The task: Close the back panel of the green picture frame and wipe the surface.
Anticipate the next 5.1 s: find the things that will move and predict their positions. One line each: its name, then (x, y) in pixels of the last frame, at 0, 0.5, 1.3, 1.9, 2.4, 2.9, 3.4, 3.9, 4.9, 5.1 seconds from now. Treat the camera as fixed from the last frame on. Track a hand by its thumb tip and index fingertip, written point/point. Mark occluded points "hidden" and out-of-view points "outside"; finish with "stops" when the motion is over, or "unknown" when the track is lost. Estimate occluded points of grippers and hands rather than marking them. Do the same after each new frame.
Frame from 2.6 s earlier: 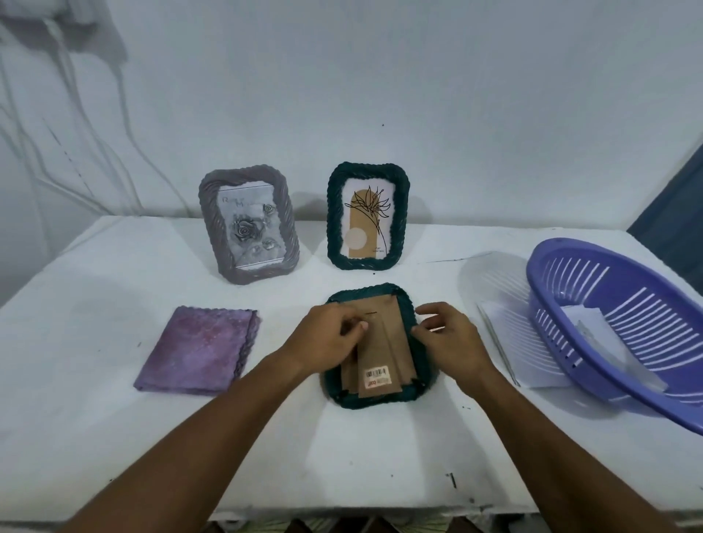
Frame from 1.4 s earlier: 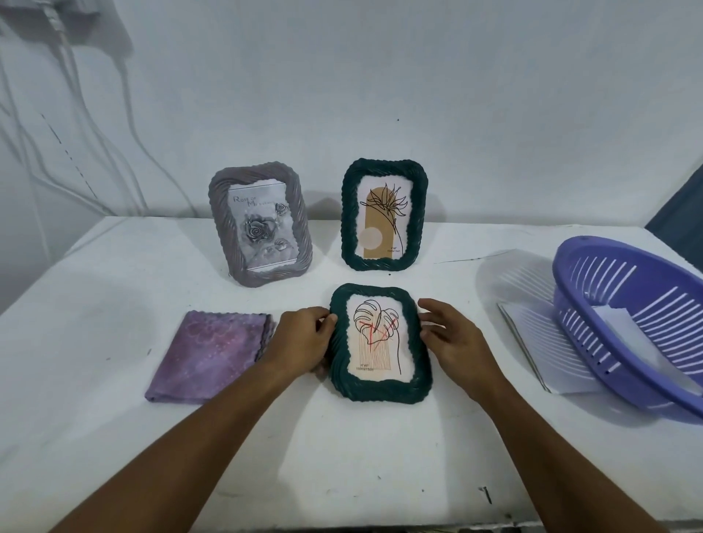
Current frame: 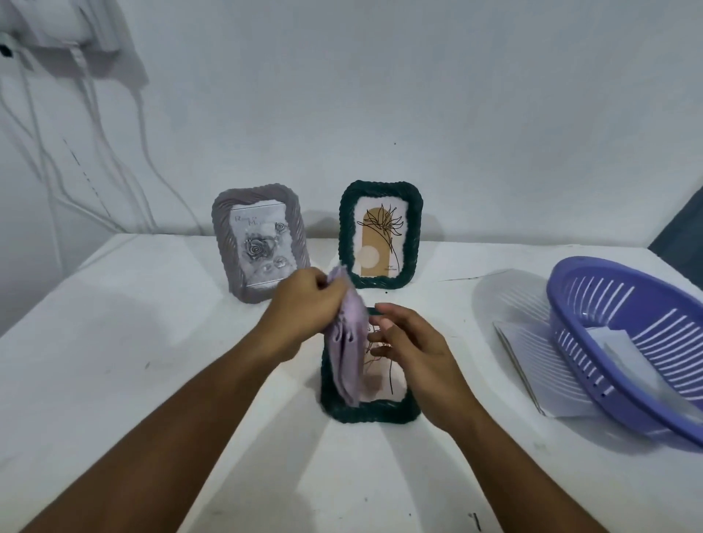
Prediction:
purple cloth: (348, 335) (464, 311) (361, 340) (369, 355) (374, 332) (368, 317) (373, 326) (411, 305) (253, 351) (249, 363)
left hand: (347, 268)/(342, 300) (359, 336)/(345, 298) (339, 360)/(334, 337) (339, 360)/(334, 323) (337, 362)/(335, 323) (338, 363)/(335, 322) (338, 363)/(335, 322) (366, 294)/(368, 278) (213, 354)/(228, 317) (205, 367)/(219, 333)
right hand: (385, 319)/(374, 308) (479, 297)/(463, 282) (358, 359)/(348, 355) (377, 371)/(366, 369) (384, 345)/(374, 343) (375, 328)/(370, 328) (379, 350)/(372, 339) (440, 292)/(413, 284) (263, 364)/(272, 318) (253, 376)/(265, 331)

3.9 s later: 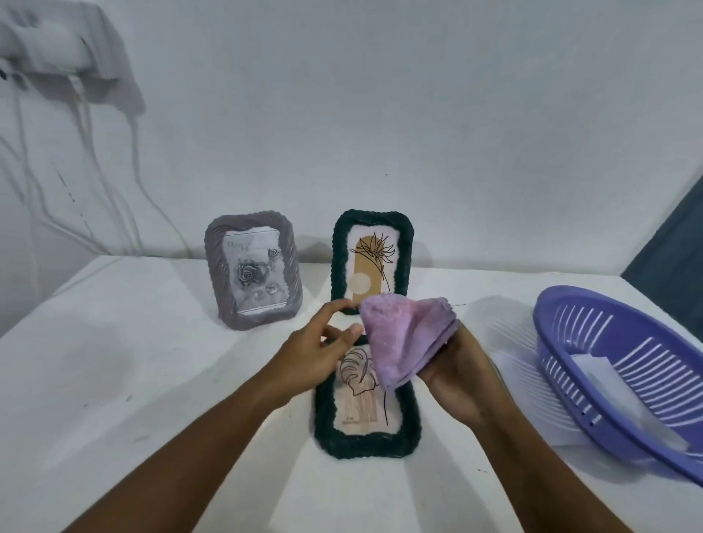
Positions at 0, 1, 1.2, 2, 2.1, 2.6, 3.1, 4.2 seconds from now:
green picture frame with leaf print: (366, 396) (366, 396) (366, 396) (363, 397) (365, 396) (404, 363) (495, 252) (497, 258)
purple cloth: (404, 333) (242, 380) (237, 393) (215, 392) stops
left hand: (362, 324)/(363, 306) (202, 386)/(218, 346) (191, 399)/(207, 363) (321, 378)/(326, 347) (331, 378)/(336, 349) (345, 376)/(361, 326) (427, 269)/(446, 224) (438, 272)/(456, 235)
right hand: (433, 321)/(407, 313) (255, 395)/(264, 347) (244, 409)/(255, 360) (384, 375)/(394, 345) (385, 379)/(393, 348) (438, 339)/(433, 314) (524, 248)/(528, 220) (504, 283)/(522, 254)

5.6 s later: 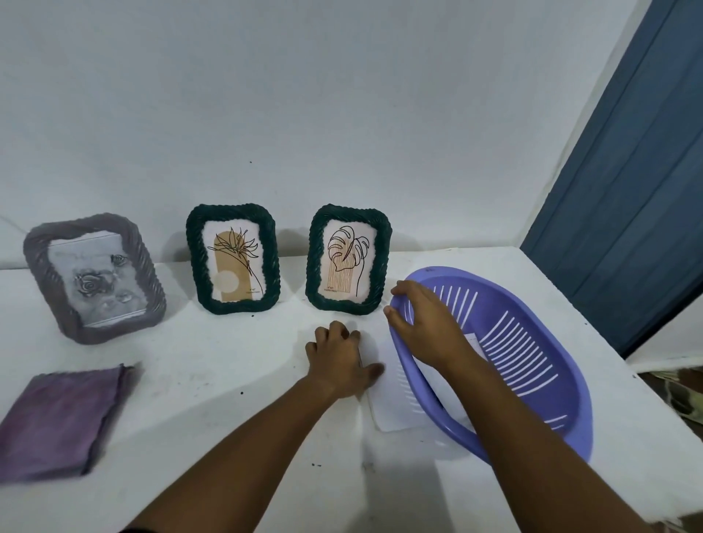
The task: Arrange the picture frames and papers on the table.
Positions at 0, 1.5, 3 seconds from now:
stack of white papers: (393, 390) (395, 301) (471, 391)
purple plastic basket: (492, 363) (509, 374) (509, 374)
left hand: (386, 363)/(356, 334) (370, 261)/(383, 264) (442, 373)/(437, 354)
right hand: (387, 304)/(392, 287) (393, 267)/(381, 260) (479, 372)/(466, 347)

